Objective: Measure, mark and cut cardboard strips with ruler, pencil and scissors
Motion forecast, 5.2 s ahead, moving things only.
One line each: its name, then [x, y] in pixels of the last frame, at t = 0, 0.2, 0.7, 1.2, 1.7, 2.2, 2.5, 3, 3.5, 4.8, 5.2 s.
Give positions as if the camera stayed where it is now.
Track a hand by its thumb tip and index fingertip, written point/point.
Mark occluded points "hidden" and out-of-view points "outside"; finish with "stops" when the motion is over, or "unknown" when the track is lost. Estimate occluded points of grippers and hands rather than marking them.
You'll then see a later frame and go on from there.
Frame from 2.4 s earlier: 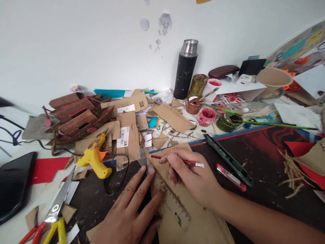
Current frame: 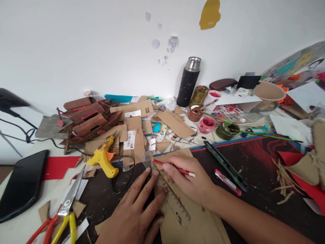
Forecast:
red pencil: [174, 168] [173, 168] [179, 174] [184, 183] [186, 185] [187, 186] [187, 184] [188, 175] [188, 177] [188, 166] [190, 159]
clear plastic ruler: [166, 190] [166, 190] [166, 190] [165, 190] [165, 191] [165, 191] [165, 191] [165, 191] [165, 192] [163, 203] [163, 208]
left hand: [153, 210]/[165, 188] [154, 210]/[165, 189] [155, 210]/[165, 188] [155, 210]/[165, 188] [155, 211]/[165, 186] [156, 210]/[166, 186] [156, 211]/[165, 187] [156, 210]/[166, 189] [156, 210]/[166, 189] [156, 211]/[164, 192] [158, 213]/[166, 196]
right hand: [163, 164]/[166, 181] [162, 164]/[161, 176] [166, 168]/[179, 184] [167, 172]/[183, 187] [167, 174]/[184, 190] [167, 175]/[184, 191] [168, 172]/[186, 189] [172, 162]/[183, 185] [171, 163]/[184, 186] [177, 152]/[176, 171] [184, 144]/[180, 162]

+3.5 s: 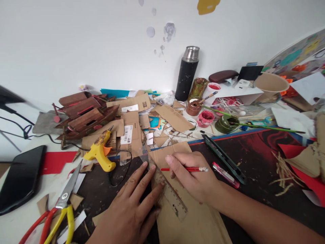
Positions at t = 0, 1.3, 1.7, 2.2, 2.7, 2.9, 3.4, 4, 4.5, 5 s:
red pencil: [184, 169] [184, 158] [186, 152] [187, 149] [187, 149] [187, 150] [184, 152] [186, 150] stops
clear plastic ruler: [162, 185] [160, 196] [160, 200] [162, 202] [168, 215] [170, 217] [161, 204] [156, 201] [155, 195] [155, 190]
left hand: [153, 203]/[164, 182] [153, 204]/[161, 186] [155, 205]/[163, 189] [158, 209]/[167, 194] [162, 216]/[173, 202] [166, 226]/[176, 209] [159, 214]/[170, 195] [153, 192]/[160, 171] [153, 192]/[160, 169] [151, 190]/[160, 170]
right hand: [167, 156]/[180, 179] [173, 145]/[173, 164] [179, 136]/[177, 156] [182, 133]/[179, 151] [182, 134]/[177, 150] [182, 135]/[177, 151] [181, 135]/[176, 152] stops

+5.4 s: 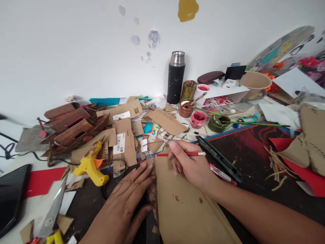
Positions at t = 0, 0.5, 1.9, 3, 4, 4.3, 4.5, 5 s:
red pencil: [180, 155] [180, 156] [178, 159] [177, 164] [176, 164] stops
right hand: [169, 140]/[170, 159] [168, 143]/[170, 162] [166, 147]/[169, 166] [163, 153]/[171, 171] [163, 155]/[173, 172] stops

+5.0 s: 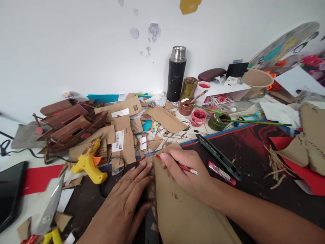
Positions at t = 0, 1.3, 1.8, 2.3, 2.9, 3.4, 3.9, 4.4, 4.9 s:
red pencil: [176, 165] [181, 189] [179, 163] [177, 162] [177, 166] [182, 161] [186, 148] [184, 151] [181, 156]
clear plastic ruler: [150, 201] [151, 203] [151, 202] [151, 202] [151, 203] [150, 205] [145, 217] [167, 226] [165, 223]
rectangular brown cardboard sheet: [186, 201] [186, 201] [186, 201] [186, 201] [186, 201] [186, 201] [190, 206] [186, 202] [183, 202]
left hand: [147, 196]/[154, 178] [146, 197]/[155, 174] [147, 197]/[155, 178] [146, 197]/[155, 179] [148, 197]/[155, 178] [148, 199]/[155, 178] [149, 202]/[153, 185] [150, 229]/[174, 210] [151, 221]/[172, 205]
right hand: [162, 154]/[173, 173] [157, 178]/[175, 194] [164, 153]/[173, 173] [164, 152]/[170, 170] [162, 156]/[175, 173] [168, 148]/[172, 167] [176, 133]/[176, 150] [172, 136]/[172, 154] [170, 140]/[171, 159]

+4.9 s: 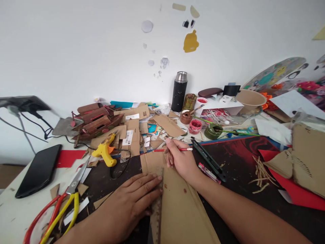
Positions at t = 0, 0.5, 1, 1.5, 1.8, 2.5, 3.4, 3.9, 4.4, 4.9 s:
red pencil: [173, 150] [170, 152] [173, 150] [173, 150] [173, 150] [173, 147] stops
clear plastic ruler: [156, 205] [153, 201] [167, 198] [163, 189] [163, 187] [162, 183] [160, 182] stops
rectangular brown cardboard sheet: [174, 195] [168, 192] [164, 192] [160, 192] stops
left hand: [145, 202]/[163, 192] [148, 200]/[162, 184] [158, 193]/[169, 180] [154, 179]/[159, 167] [153, 179]/[156, 169] [151, 178]/[158, 164] stops
right hand: [166, 136]/[166, 153] [164, 138]/[163, 155] [167, 135]/[165, 152] [167, 136]/[165, 152] [167, 135]/[165, 152] [168, 133]/[166, 151] stops

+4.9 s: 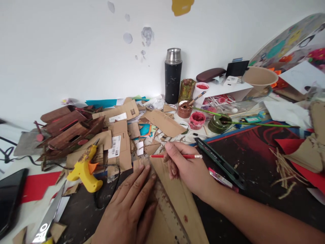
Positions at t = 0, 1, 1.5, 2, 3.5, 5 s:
right hand: [165, 140]/[166, 160] [162, 143]/[164, 163] [165, 141]/[165, 161] [165, 140]/[166, 160] [164, 140]/[164, 161] [167, 151]/[164, 171]

